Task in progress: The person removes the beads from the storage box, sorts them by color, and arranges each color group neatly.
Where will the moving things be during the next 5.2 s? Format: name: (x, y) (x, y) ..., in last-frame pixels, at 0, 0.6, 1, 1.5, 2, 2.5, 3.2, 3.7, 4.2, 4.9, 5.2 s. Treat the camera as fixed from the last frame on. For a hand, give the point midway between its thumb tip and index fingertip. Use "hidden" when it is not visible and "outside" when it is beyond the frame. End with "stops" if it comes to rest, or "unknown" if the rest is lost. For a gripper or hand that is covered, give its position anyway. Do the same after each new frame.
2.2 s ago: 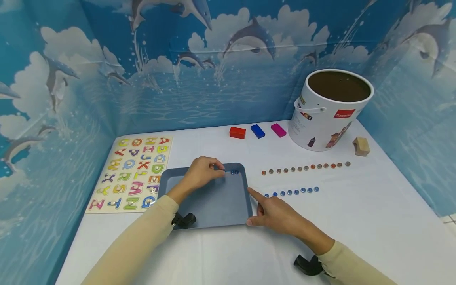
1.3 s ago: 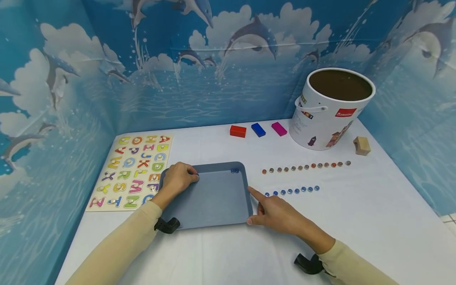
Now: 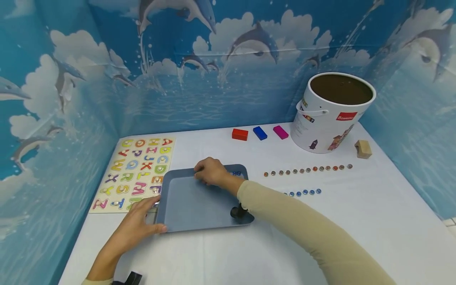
blue glass bead: hidden hidden hidden hidden (209, 176) (323, 169) (325, 189) stops
right hand: (201, 174) (207, 178) (214, 178) (219, 178) (217, 178) (326, 169) (331, 190) (306, 167) (238, 173) (234, 176) (215, 174)

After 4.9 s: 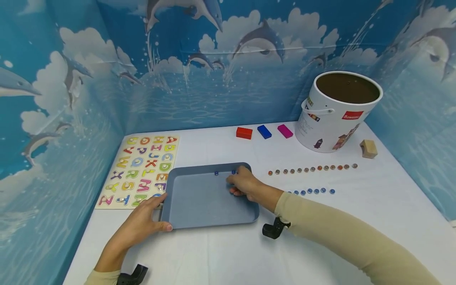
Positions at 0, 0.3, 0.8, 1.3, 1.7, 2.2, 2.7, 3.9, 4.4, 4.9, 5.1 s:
blue glass bead: (216, 173) (216, 173) (197, 173) (177, 179) (174, 185) (260, 187) (343, 189) stops
right hand: (238, 174) (220, 173) (206, 179) (184, 183) (181, 186) (270, 183) (347, 188) (342, 190) (339, 191) (341, 189) (340, 180)

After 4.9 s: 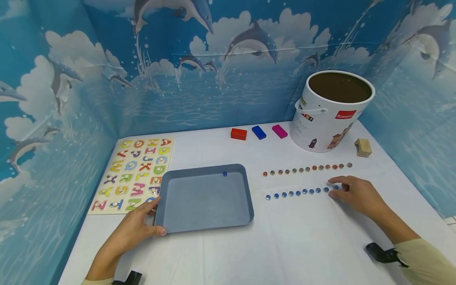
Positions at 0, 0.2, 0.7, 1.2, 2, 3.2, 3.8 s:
blue glass bead: (224, 173) (224, 173) (224, 173) (214, 175) (169, 188) (339, 190) hidden
right hand: (336, 189) (334, 180) (248, 166) (222, 178) (180, 189) (339, 193) unknown

